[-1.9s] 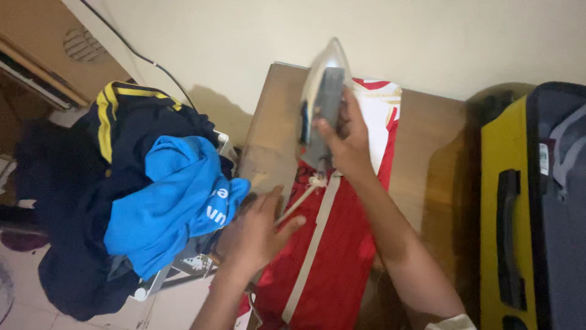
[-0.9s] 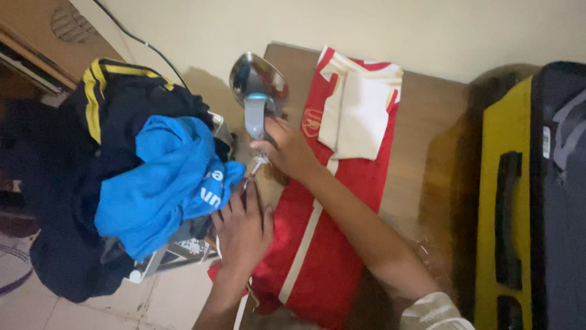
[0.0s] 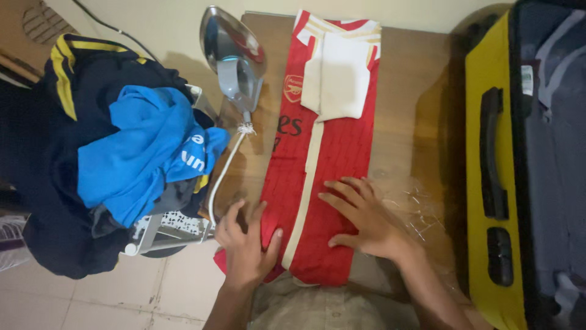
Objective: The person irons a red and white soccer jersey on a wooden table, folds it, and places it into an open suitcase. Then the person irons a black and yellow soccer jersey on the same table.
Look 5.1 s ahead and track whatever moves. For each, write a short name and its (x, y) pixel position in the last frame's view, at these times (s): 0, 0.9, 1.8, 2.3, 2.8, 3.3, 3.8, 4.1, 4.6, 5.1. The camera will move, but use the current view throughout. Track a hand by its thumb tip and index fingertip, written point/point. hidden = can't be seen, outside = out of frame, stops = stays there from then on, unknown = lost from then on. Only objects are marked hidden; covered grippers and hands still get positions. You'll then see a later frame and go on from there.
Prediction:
red and white soccer jersey: (324, 151) (321, 154) (324, 157) (323, 153) (327, 145) (328, 135) (329, 129) (332, 124) (321, 120) (321, 120)
left hand: (279, 230)/(262, 202) (250, 266)/(265, 241) (265, 245)/(281, 229) (271, 247)/(286, 241) (277, 217)/(289, 192) (278, 191)/(277, 175) (281, 189)/(291, 176) (283, 190)/(285, 165) (306, 178)/(301, 144) (292, 176)/(267, 141)
right hand: (331, 245)/(322, 195) (356, 265)/(341, 254) (374, 255)/(351, 238) (359, 275)/(338, 254) (355, 225)/(369, 189) (366, 190)/(370, 170) (369, 174)/(387, 140) (359, 168)/(383, 134) (331, 183)/(342, 147) (352, 163)/(369, 132)

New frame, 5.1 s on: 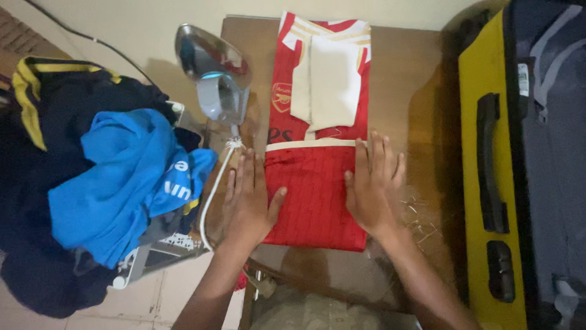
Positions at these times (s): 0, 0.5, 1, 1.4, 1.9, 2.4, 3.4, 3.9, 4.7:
gray and chrome clothes iron: (216, 79) (216, 79) (208, 88) (241, 114) (313, 184) (300, 213) (299, 216) (300, 212) (321, 205)
left hand: (284, 189)/(255, 154) (244, 210)/(232, 187) (222, 218)/(218, 208) (211, 224)/(210, 215) (254, 190)/(256, 172) (264, 183)/(260, 150) (266, 158)/(261, 150) (262, 148)/(263, 137) (297, 173)/(292, 137)
right hand: (345, 170)/(362, 138) (250, 141)/(252, 108) (219, 132)/(215, 114) (260, 149)/(252, 132) (324, 179)/(310, 173) (306, 196)/(296, 202) (308, 201)/(295, 204) (308, 237)/(312, 180) (328, 231)/(335, 173)

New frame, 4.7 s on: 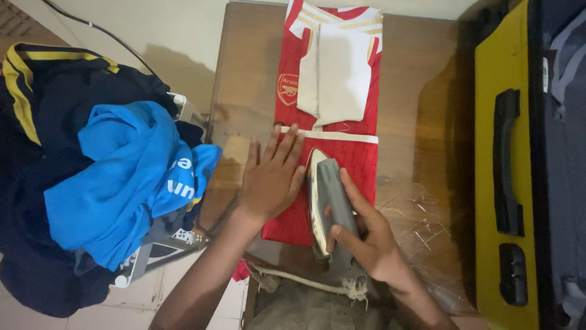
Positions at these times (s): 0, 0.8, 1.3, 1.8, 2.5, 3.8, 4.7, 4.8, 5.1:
gray and chrome clothes iron: (330, 205) (366, 195) (377, 202) (359, 195) (369, 197) (352, 190) (339, 190) (336, 203) (338, 195)
left hand: (303, 170)/(299, 132) (303, 172)/(296, 133) (303, 172)/(295, 134) (302, 172)/(294, 134) (302, 173)/(292, 134) (304, 181)/(294, 145) (293, 175)/(291, 144) (292, 175)/(290, 143) (294, 176)/(282, 140)
right hand: (335, 232)/(344, 172) (374, 214)/(387, 161) (384, 227)/(408, 172) (369, 214)/(387, 161) (380, 219)/(399, 164) (361, 211)/(376, 151) (345, 210)/(360, 153) (343, 224)/(358, 165) (346, 218)/(359, 159)

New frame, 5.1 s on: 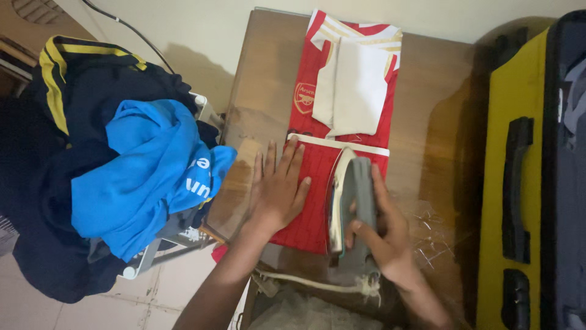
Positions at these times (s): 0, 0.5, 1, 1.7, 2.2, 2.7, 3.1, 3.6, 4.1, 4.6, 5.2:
gray and chrome clothes iron: (352, 204) (347, 215) (345, 190) (327, 209) (315, 202) (301, 189) (302, 188) (294, 198) (295, 204) (299, 208) (314, 220)
left hand: (307, 180)/(298, 144) (306, 181)/(297, 143) (300, 177)/(293, 143) (294, 174)/(292, 141) (281, 200)/(266, 167) (272, 229)/(257, 189) (269, 253)/(259, 195) (264, 248)/(254, 196) (266, 241)/(253, 196) (265, 244)/(252, 197) (262, 248)/(277, 209)
right hand: (358, 227)/(375, 169) (351, 242)/(370, 183) (349, 214)/(369, 156) (335, 232)/(345, 170) (321, 226)/(330, 162) (306, 213)/(315, 151) (305, 205)/(318, 146) (298, 214)/(315, 155) (298, 221)/(320, 160) (301, 227)/(325, 167) (317, 240)/(335, 179)

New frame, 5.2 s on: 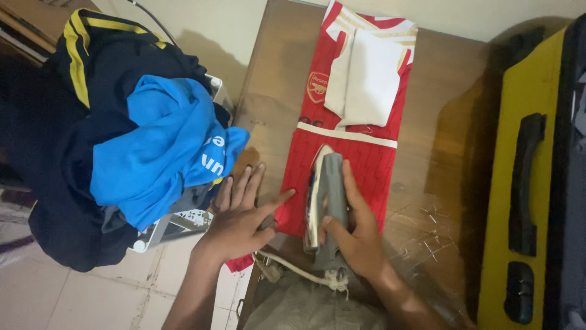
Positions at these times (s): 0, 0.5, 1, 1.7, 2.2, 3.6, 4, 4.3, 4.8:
gray and chrome clothes iron: (327, 201) (366, 208) (335, 148) (244, 76) (249, 97) (272, 95) stops
red and white soccer jersey: (350, 123) (350, 123) (350, 123) (350, 123) (350, 123) (363, 125) (365, 151) (365, 172) (370, 156)
left hand: (271, 230)/(288, 193) (278, 229)/(290, 188) (272, 210)/(272, 188) (255, 189)/(253, 179) (249, 186)/(252, 177) (292, 219)/(294, 212) (301, 230)/(304, 224) (309, 228)/(312, 229) (312, 173)/(309, 144)
right hand: (328, 222)/(349, 163) (367, 230)/(387, 173) (327, 179)/(329, 150) (251, 133)/(262, 102) (256, 149)/(258, 127) (370, 240)/(369, 224) (390, 258)/(383, 245) (403, 256)/(391, 250) (389, 185)/(406, 149)

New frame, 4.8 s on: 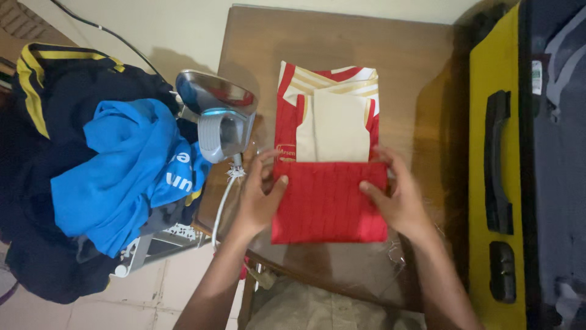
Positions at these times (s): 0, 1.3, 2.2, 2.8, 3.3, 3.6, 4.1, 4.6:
gray and chrome clothes iron: (220, 114) (220, 114) (204, 111) (206, 115) (204, 116) (223, 131) (284, 194) (270, 194)
red and white soccer jersey: (329, 158) (311, 150) stops
left hand: (284, 179)/(278, 151) (300, 190)/(274, 156) (241, 176)/(197, 151) (228, 181)/(216, 157) (217, 217)/(220, 208) (204, 234)/(206, 227) (251, 203)/(244, 181) (249, 203)/(245, 180)
right hand: (360, 183)/(373, 145) (337, 193)/(360, 157) (322, 187)/(330, 166) (259, 166)/(261, 136) (239, 162)/(240, 145) (272, 164)/(263, 151) (316, 189)/(304, 179) (292, 228)/(301, 171)

